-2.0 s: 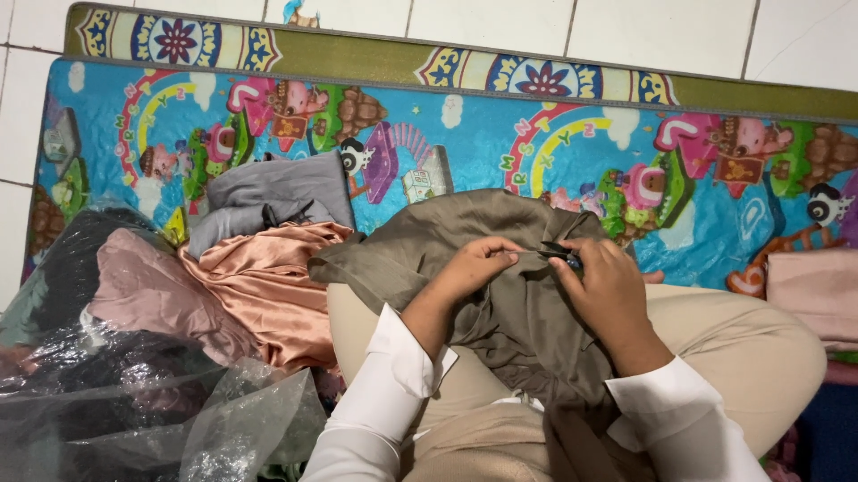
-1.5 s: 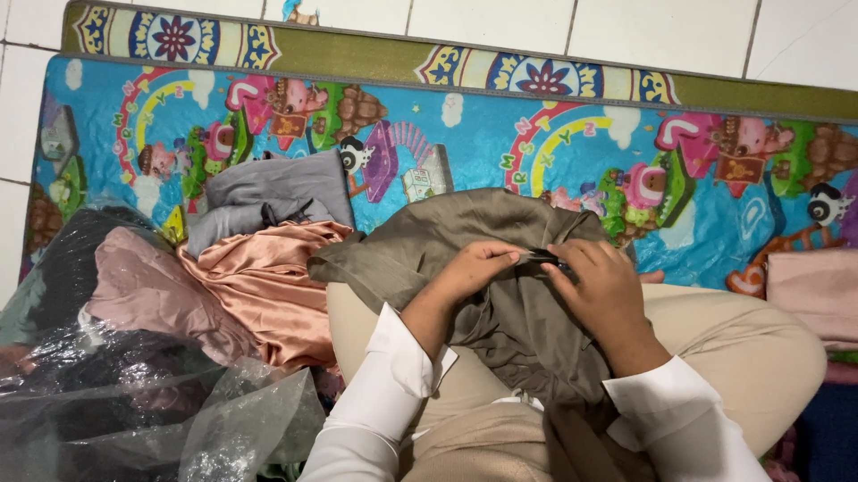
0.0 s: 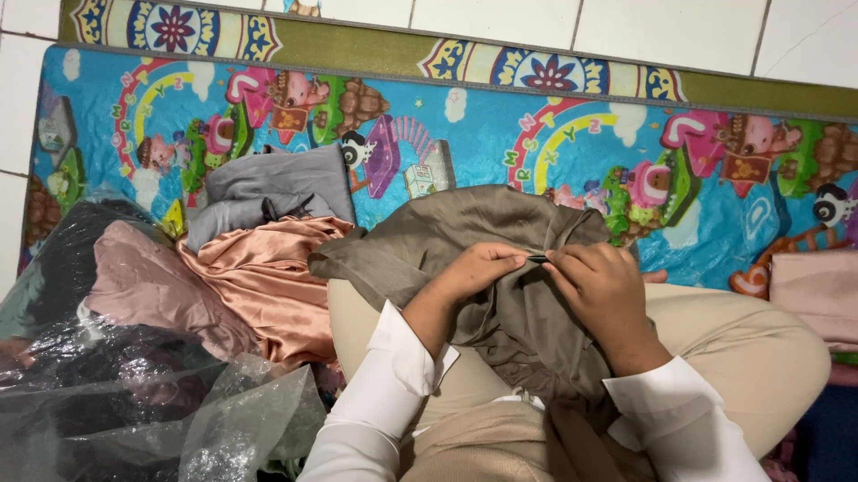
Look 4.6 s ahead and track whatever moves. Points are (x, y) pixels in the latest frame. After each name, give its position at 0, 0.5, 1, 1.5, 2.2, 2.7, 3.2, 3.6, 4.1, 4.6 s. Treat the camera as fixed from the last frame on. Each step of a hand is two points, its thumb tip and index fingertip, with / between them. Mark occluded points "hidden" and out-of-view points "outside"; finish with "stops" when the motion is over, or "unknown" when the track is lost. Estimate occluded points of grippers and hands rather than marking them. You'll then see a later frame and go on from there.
black thread snips: (543, 257) (553, 261) (568, 253) (578, 246) (549, 256) stops
right hand: (550, 264)/(552, 256) (549, 267)/(552, 253) (556, 264)/(566, 249) (565, 256)/(579, 237) (552, 264)/(558, 251) (550, 266)/(556, 255) (550, 265)/(552, 253) (547, 267)/(551, 254) (551, 268)/(551, 247) (551, 269)/(555, 257)

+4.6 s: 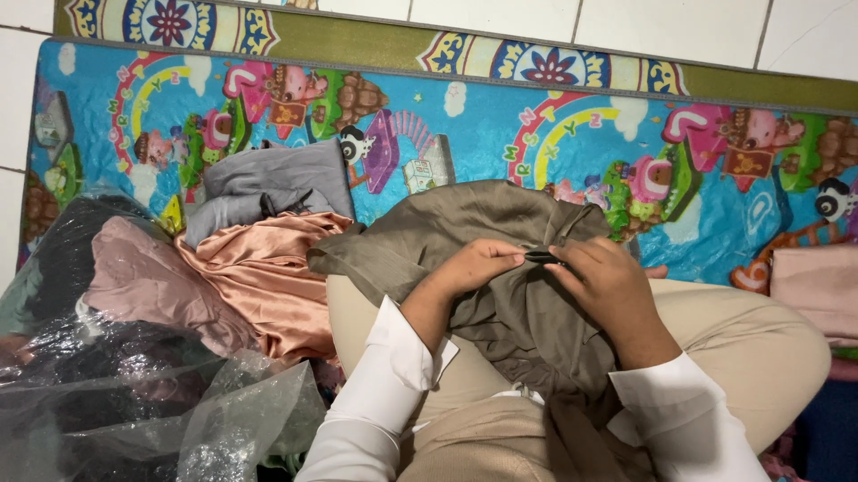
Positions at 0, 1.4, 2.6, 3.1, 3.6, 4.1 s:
black thread snips: (544, 256) (576, 243) (546, 250) (542, 251) (540, 252) (550, 249)
right hand: (552, 266)/(556, 254) (560, 254)/(570, 237) (549, 260)/(550, 243) (549, 259)/(548, 246) (549, 259)/(550, 249) (550, 258)/(555, 240)

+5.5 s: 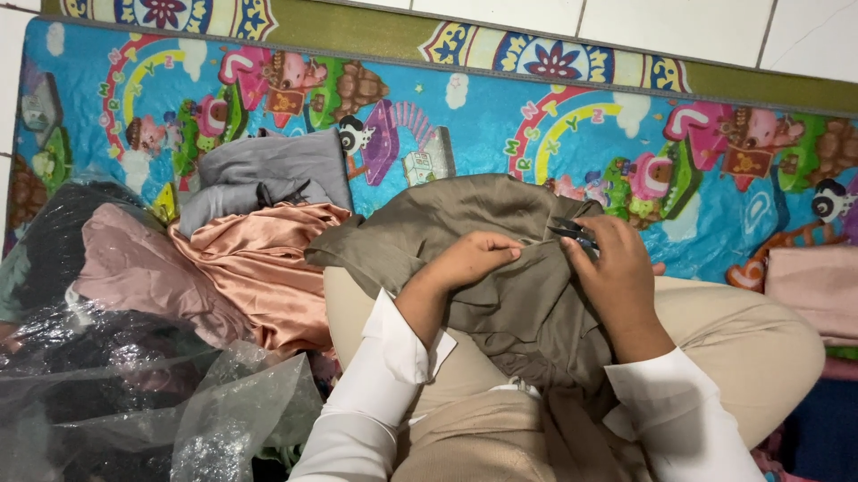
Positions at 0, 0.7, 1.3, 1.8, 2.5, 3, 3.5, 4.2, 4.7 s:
black thread snips: (576, 236) (543, 254) (539, 256) (535, 259) (534, 264) (566, 240) (563, 246) (548, 242) (548, 246)
left hand: (512, 255)/(525, 254) (508, 260)/(522, 262) (508, 260)/(522, 264) (510, 271)/(526, 262) (508, 277)/(526, 268) (501, 259)/(507, 259) (501, 249)/(514, 253) (506, 249)/(517, 246) (507, 250)/(522, 245)
right hand: (563, 243)/(578, 223) (547, 265)/(554, 254) (546, 264)/(551, 257) (545, 266)/(548, 259) (532, 277)/(535, 258) (552, 253)/(565, 235) (547, 257)/(559, 240) (554, 251)/(558, 235) (555, 255)/(555, 237)

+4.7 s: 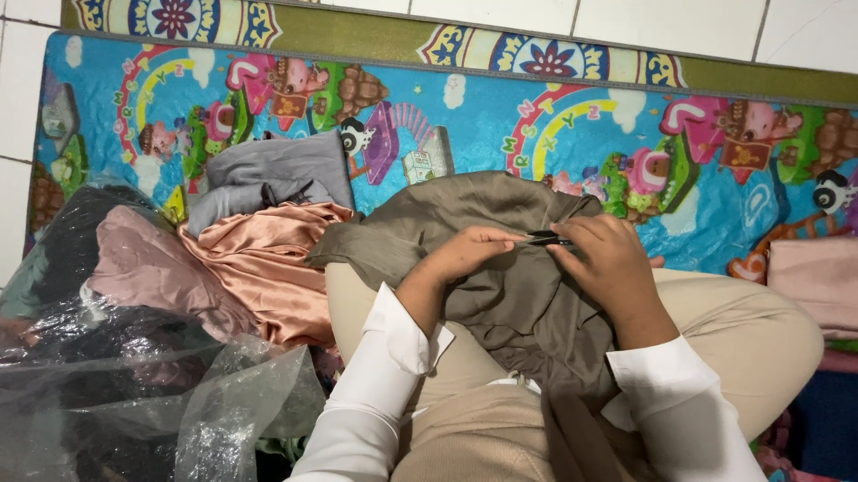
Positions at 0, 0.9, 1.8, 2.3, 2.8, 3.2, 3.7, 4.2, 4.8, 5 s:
right hand: (554, 247)/(553, 229) (550, 246)/(552, 237) (553, 245)/(553, 233) (543, 252)/(546, 235) (550, 249)/(560, 232) (548, 250)/(555, 235) (547, 248)/(550, 234) (546, 247)/(548, 240) (537, 261)/(543, 244) (553, 249)/(561, 230)

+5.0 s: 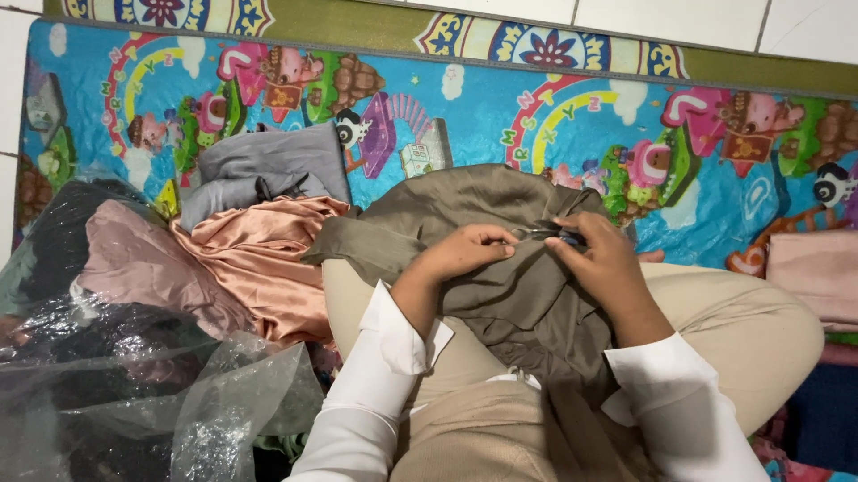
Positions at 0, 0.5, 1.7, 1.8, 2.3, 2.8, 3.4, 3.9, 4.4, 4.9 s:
black thread snips: (560, 234) (542, 236) (539, 235) (539, 237) (549, 231) (560, 224) (537, 236) (534, 237) (542, 245) (564, 229)
right hand: (551, 246)/(559, 227) (543, 246)/(550, 231) (542, 246)/(550, 235) (542, 247)/(550, 234) (550, 242)/(565, 230) (558, 234)/(572, 221) (542, 246)/(545, 231) (542, 246)/(545, 237) (538, 256)/(548, 240) (559, 238)/(573, 224)

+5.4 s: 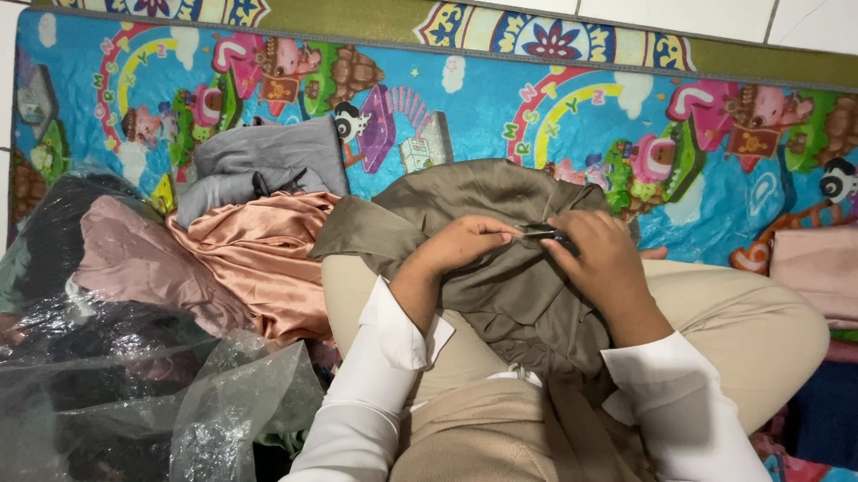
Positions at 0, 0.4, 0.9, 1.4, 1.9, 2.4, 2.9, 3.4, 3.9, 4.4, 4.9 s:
black thread snips: (547, 232) (538, 233) (535, 234) (543, 240) (567, 220) (582, 223) (549, 233) (544, 233) (556, 236) (567, 226) (569, 226)
right hand: (547, 242)/(555, 226) (544, 244)/(550, 232) (543, 243)/(548, 235) (539, 256)/(547, 236) (560, 229)/(583, 224) (568, 230)/(583, 214) (550, 243)/(555, 226) (550, 243)/(553, 229) (548, 244)/(554, 227) (557, 236)/(572, 220) (559, 234)/(574, 217)

